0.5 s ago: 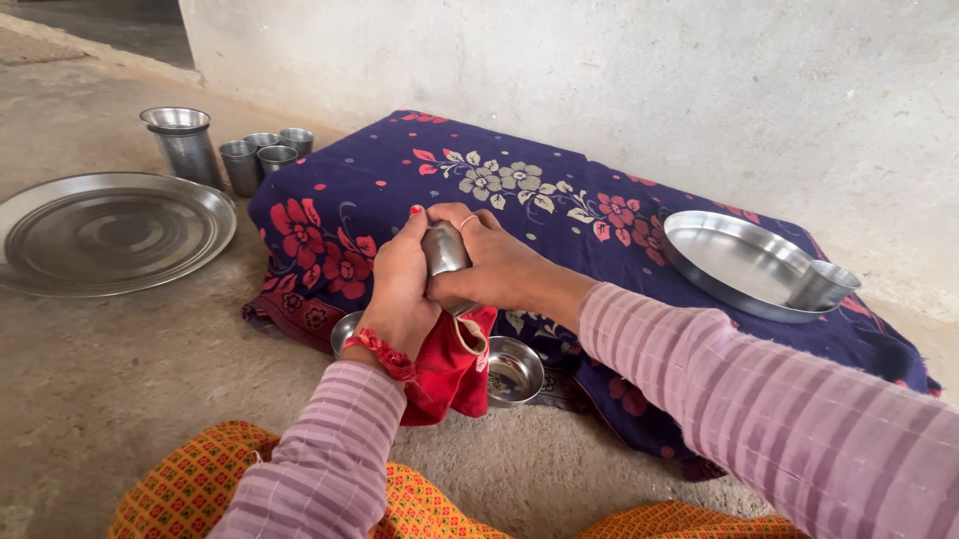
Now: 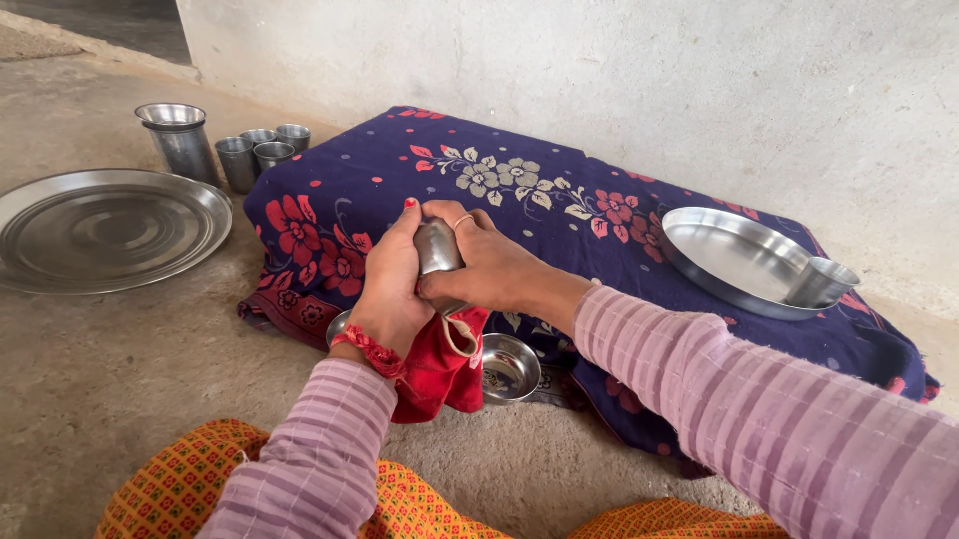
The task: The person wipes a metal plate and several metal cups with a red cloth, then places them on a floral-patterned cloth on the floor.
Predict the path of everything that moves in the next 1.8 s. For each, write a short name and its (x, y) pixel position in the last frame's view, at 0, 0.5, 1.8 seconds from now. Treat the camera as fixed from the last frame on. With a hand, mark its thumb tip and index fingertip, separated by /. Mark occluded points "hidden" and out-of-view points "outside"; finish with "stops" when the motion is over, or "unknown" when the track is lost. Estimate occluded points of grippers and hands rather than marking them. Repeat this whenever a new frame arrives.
small steel cup: (439, 259) (474, 159) (490, 22)
red cloth: (441, 364) (434, 302) hidden
left hand: (410, 205)/(430, 214) (447, 168)/(429, 124) unknown
right hand: (424, 296)/(429, 204) (443, 159)/(441, 106) outside

